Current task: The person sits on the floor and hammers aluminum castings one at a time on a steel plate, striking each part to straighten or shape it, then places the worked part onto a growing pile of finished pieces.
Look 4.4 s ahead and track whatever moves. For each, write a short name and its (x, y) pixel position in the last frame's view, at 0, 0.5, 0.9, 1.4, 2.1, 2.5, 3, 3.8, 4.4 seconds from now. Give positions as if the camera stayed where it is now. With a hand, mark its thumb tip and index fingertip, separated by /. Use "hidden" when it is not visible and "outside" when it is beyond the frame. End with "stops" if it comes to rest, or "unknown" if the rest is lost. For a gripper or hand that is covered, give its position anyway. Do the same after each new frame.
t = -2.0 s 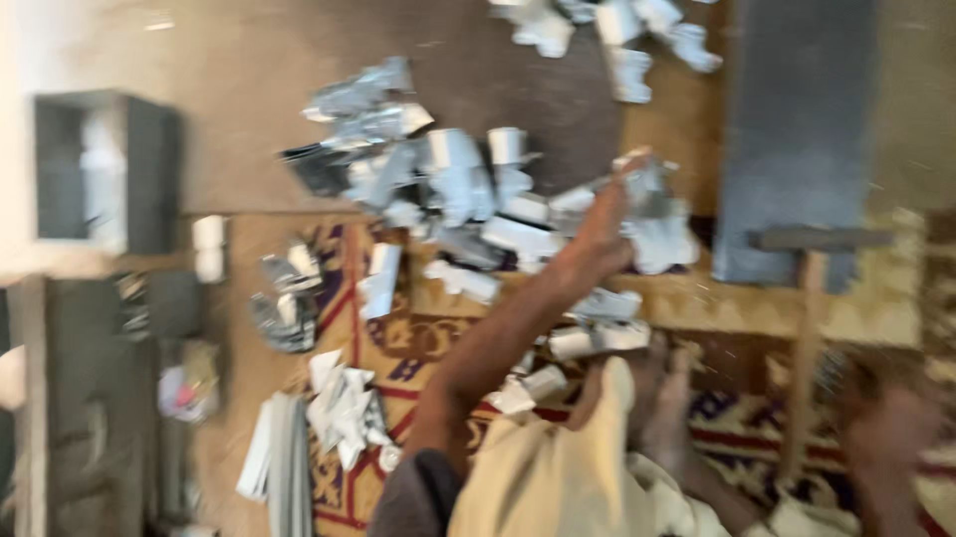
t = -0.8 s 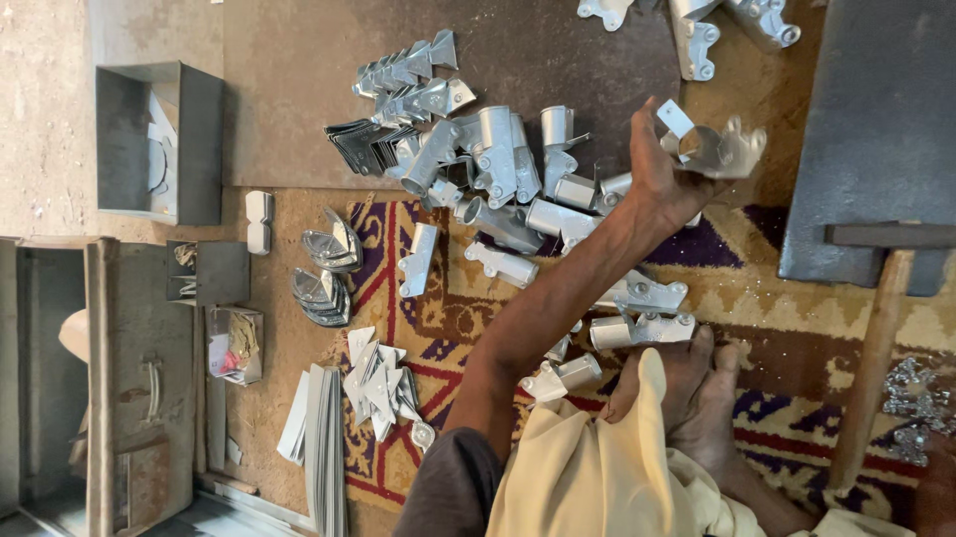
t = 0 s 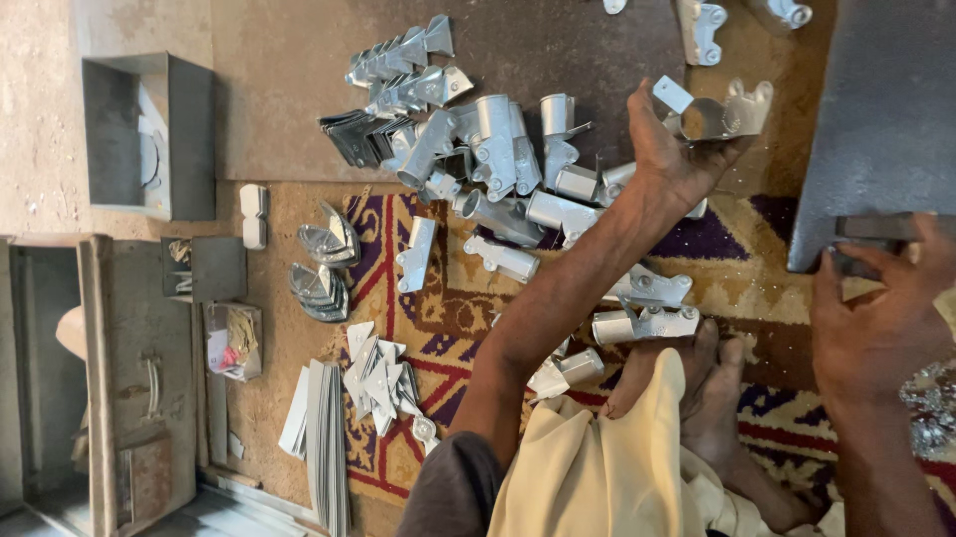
silver tubular metal bracket: (719, 113) (788, 133) (757, 154) (806, 223) (817, 230) (819, 231) (815, 230) (818, 202) (701, 184)
cross-peen hammer with wooden handle: (899, 248) (899, 248) (899, 248) outside outside outside (898, 346) (920, 325) (912, 312)
left hand: (648, 84)/(717, 98) (723, 95)/(761, 94) (748, 115)/(758, 120) (825, 189)/(790, 209) (846, 202)/(789, 216) (854, 204)/(796, 219) (848, 205)/(793, 214) (848, 163)/(795, 179) (688, 143)/(702, 146)
right hand: (816, 265)/(914, 234) (649, 296)/(629, 276) (921, 350)/outside (907, 381)/(889, 402) (916, 415)/(887, 416) (895, 402)/(889, 408) (874, 395)/(866, 399) (889, 373)/(882, 387) outside

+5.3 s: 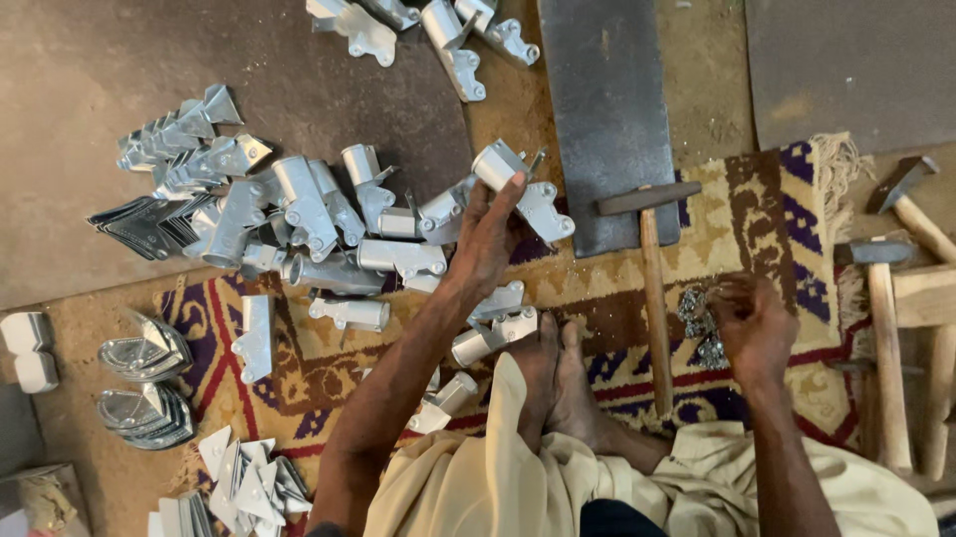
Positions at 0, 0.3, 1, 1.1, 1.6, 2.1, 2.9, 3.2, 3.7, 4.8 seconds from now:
silver tubular metal bracket: (524, 191) (526, 190) (562, 189) (566, 192) (568, 189) (571, 188) (451, 160) (377, 44) stops
silver tubular metal bracket: (447, 233) (447, 233) (447, 233) (447, 233) (447, 233) (447, 233) (447, 233) (447, 233) (447, 233) (450, 193)
cross-peen hammer with wooden handle: (653, 272) (653, 272) (693, 282) (688, 291) (656, 294) (698, 292) (649, 265) (651, 263) (653, 273) (653, 273)
left hand: (515, 183)/(516, 172) (519, 183)/(522, 175) (556, 184)/(549, 177) (559, 185)/(550, 176) (573, 180)/(556, 182) (574, 176)/(557, 177) (427, 137)/(444, 145) (375, 23)/(383, 48) (459, 88)/(435, 63) (448, 185)/(459, 162)
right hand: (717, 291)/(733, 275) (642, 248)/(683, 204) (672, 315)/(673, 333) (677, 320)/(673, 345) (669, 329)/(674, 336) (685, 335)/(679, 353) (645, 282)/(633, 309) (650, 291)/(635, 314) (689, 331)/(702, 325) (709, 336)/(721, 324)

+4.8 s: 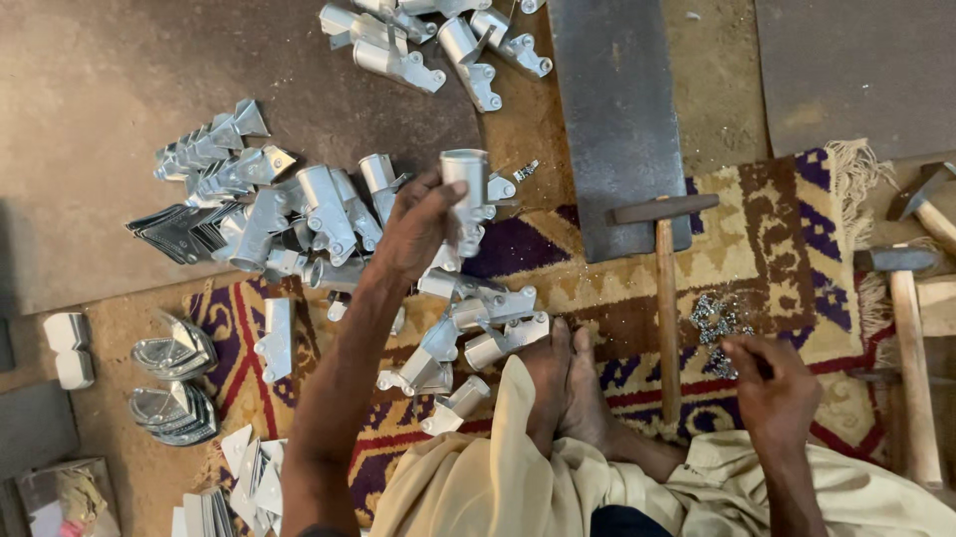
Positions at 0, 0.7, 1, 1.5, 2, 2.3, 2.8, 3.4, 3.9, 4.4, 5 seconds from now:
silver tubular metal bracket: (465, 200) (514, 236) (531, 231) (553, 224) (592, 226) (595, 224) (595, 226) (583, 210) (575, 207) (513, 212) (534, 204)
cross-peen hammer with wooden handle: (666, 282) (666, 282) (666, 282) (674, 281) (692, 304) (699, 308) (689, 315) (725, 298) (666, 279) stops
left hand: (464, 193)/(475, 171) (528, 206)/(520, 186) (541, 214)/(514, 181) (556, 196)/(548, 203) (600, 198)/(584, 218) (608, 202)/(582, 209) (609, 204)/(580, 205) (595, 182)/(569, 197) (569, 185)/(561, 181) (491, 184)/(502, 187) (523, 192)/(524, 186)
right hand: (726, 345)/(738, 333) (644, 290)/(710, 251) (666, 316)/(719, 289) (662, 324)/(675, 322) (692, 342)/(684, 368) (701, 356)/(685, 375) (686, 344)/(693, 345) (708, 355)/(698, 363) (671, 311)/(660, 350) (740, 307)/(745, 301) (713, 301)/(722, 296)

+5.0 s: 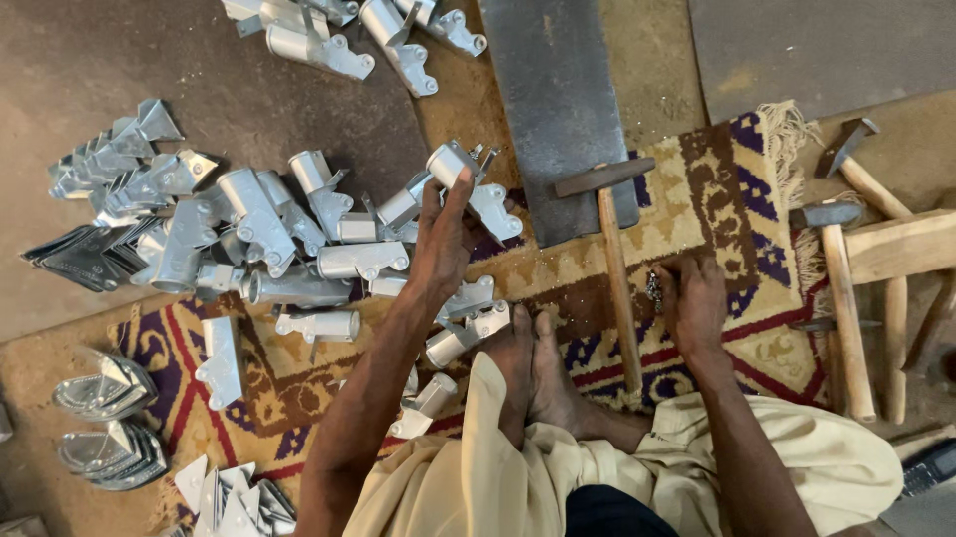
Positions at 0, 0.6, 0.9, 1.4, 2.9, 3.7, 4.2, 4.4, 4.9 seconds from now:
silver tubular metal bracket: (475, 191) (477, 192) (475, 188) (479, 182) (523, 174) (526, 175) (449, 192) (464, 198) (478, 199)
cross-peen hammer with wooden handle: (614, 252) (614, 252) (614, 252) (614, 252) (619, 266) (631, 262) (616, 254) stops
left hand: (463, 179)/(466, 172) (464, 178)/(467, 174) (464, 181)/(464, 176) (471, 178)/(467, 168) (528, 166)/(513, 166) (529, 159)/(510, 161) (427, 188)/(434, 154) (448, 182)/(452, 157) (462, 196)/(469, 177)
right hand: (663, 270)/(671, 264) (690, 280)/(715, 262) (671, 255)/(718, 221) (578, 249)/(637, 204) (626, 307)/(634, 317) (634, 303)/(636, 312) (667, 278)/(664, 276) (686, 275)/(689, 268) (671, 281)/(678, 270)

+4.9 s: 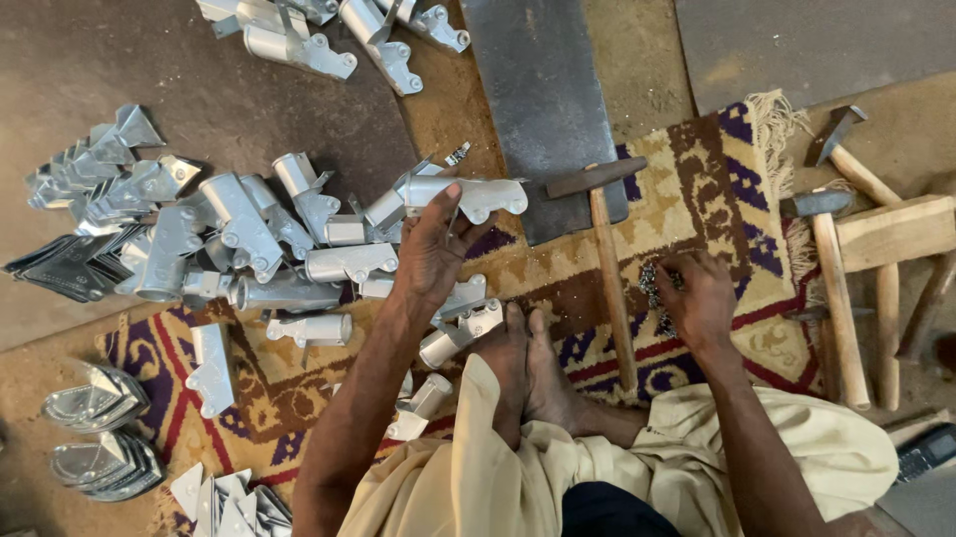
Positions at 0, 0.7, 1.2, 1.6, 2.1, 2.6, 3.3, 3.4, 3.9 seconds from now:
silver tubular metal bracket: (466, 197) (452, 203) (458, 201) (463, 201) (411, 195) (375, 202) (351, 213) (351, 215) (354, 227)
left hand: (449, 195)/(457, 175) (433, 200)/(442, 195) (439, 195)/(453, 191) (445, 198)/(453, 195) (388, 196)/(405, 190) (344, 204)/(368, 196) (322, 219)/(346, 208) (322, 222)/(345, 212) (327, 228)/(345, 224)
right hand: (664, 275)/(671, 263) (645, 246)/(650, 236) (629, 271)/(630, 263) (597, 225)/(596, 218) (545, 275)/(548, 260) (505, 241)/(509, 234) (469, 176)/(470, 169) (457, 162)/(459, 154) (445, 143)/(450, 141)

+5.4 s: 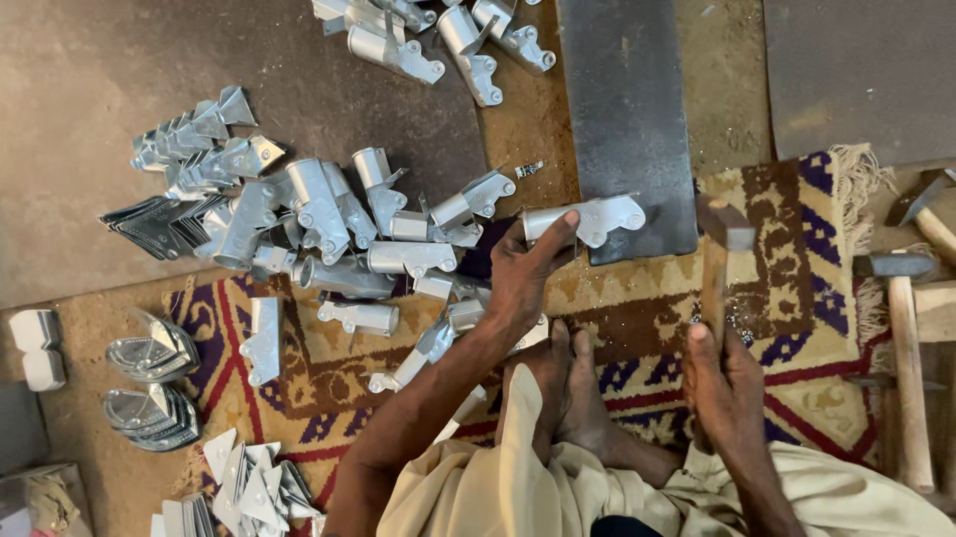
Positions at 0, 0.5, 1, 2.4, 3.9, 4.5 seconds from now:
silver tubular metal bracket: (584, 221) (584, 222) (585, 223) (529, 194) (552, 198) (600, 208)
cross-peen hammer with wooden handle: (714, 298) (709, 308) (711, 300) (682, 272) (682, 272) (714, 298)
left hand: (563, 221)/(562, 215) (573, 219)/(567, 216) (577, 218)/(566, 214) (509, 199)/(513, 190) (514, 205)/(516, 196) (555, 215)/(560, 215)
right hand: (696, 332)/(687, 352) (711, 359)/(691, 375) (695, 342)/(706, 349) (762, 327)/(768, 319) (628, 241)/(676, 200) (701, 324)/(700, 345)

